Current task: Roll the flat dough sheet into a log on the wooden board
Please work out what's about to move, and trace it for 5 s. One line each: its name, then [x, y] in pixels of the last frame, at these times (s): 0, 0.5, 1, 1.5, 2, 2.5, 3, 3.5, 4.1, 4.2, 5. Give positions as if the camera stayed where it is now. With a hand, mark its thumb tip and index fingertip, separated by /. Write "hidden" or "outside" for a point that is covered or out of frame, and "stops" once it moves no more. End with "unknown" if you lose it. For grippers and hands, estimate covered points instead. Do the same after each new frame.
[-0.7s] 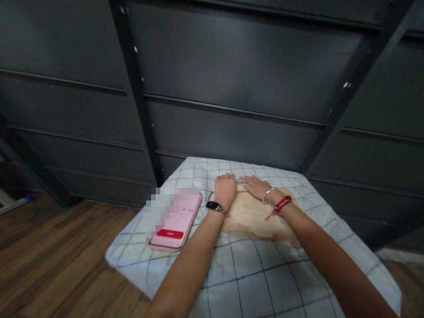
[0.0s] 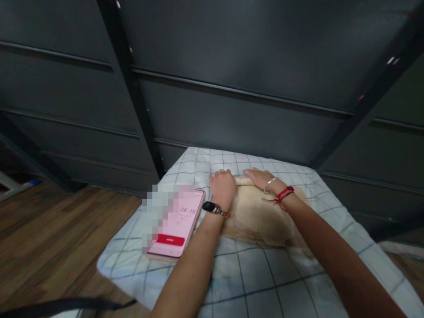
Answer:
wooden rolling pin: [242, 181] [242, 182] [244, 183] [256, 186] [251, 182] [250, 181] [251, 185] [252, 185] [257, 177] [257, 181] [251, 186]
left hand: [230, 177]/[229, 177] [230, 176]/[228, 177] [232, 177]/[230, 179] [240, 178]/[238, 179] [241, 177]/[237, 176] [242, 181]/[237, 180] [243, 187]/[241, 179] [244, 187]/[241, 179] [243, 181]/[240, 178] [244, 185]/[243, 182] [237, 174]/[239, 166]
right hand: [248, 175]/[244, 174] [248, 176]/[244, 171] [248, 179]/[243, 172] [271, 192]/[265, 184] [259, 176]/[257, 173] [261, 177]/[257, 173] [262, 184]/[257, 177] [263, 185]/[258, 178] [273, 182]/[266, 174] [276, 188]/[268, 180] [264, 177]/[261, 171]

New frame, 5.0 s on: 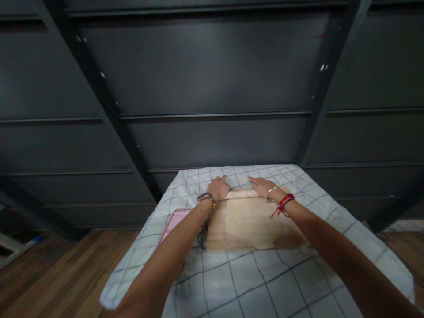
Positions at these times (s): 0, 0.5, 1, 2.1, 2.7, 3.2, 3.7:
wooden rolling pin: [241, 194] [239, 191] [247, 200] [254, 208] [257, 200] [260, 200] [253, 208]
left hand: [226, 186]/[227, 177] [225, 181]/[225, 176] [233, 196]/[231, 192] [245, 184]/[245, 179] [248, 175]/[247, 175] [250, 173]/[250, 172] [241, 191]/[242, 185]
right hand: [251, 183]/[248, 178] [249, 180]/[248, 176] [258, 199]/[255, 193] [268, 204]/[266, 197] unknown

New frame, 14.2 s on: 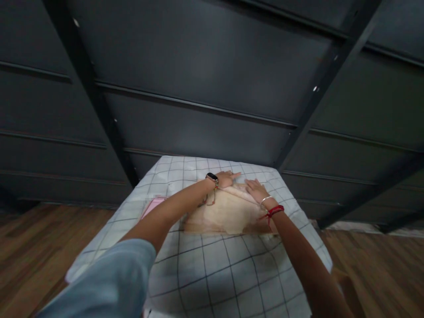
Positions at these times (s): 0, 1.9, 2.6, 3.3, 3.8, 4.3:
wooden rolling pin: [240, 194] [235, 196] [235, 202] [237, 198] [235, 198] [234, 205]
right hand: [247, 188]/[245, 182] [246, 193]/[240, 185] [244, 205]/[239, 196] [244, 197]/[239, 192] [244, 194]/[244, 188] [246, 205]/[245, 195]

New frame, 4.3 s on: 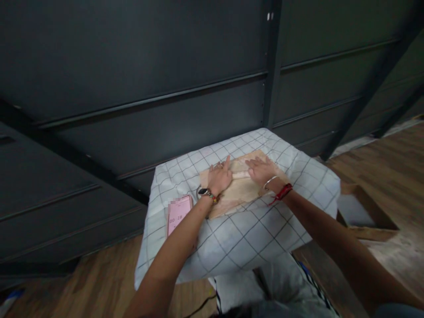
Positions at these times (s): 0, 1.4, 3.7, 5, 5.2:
left hand: [229, 170]/[229, 156] [229, 160]/[226, 150] [224, 166]/[220, 158] [229, 175]/[230, 174] [227, 173]/[228, 172]
right hand: [250, 170]/[246, 162] [242, 164]/[238, 158] [242, 166]/[237, 163] [248, 181]/[245, 172] [245, 178]/[240, 166]

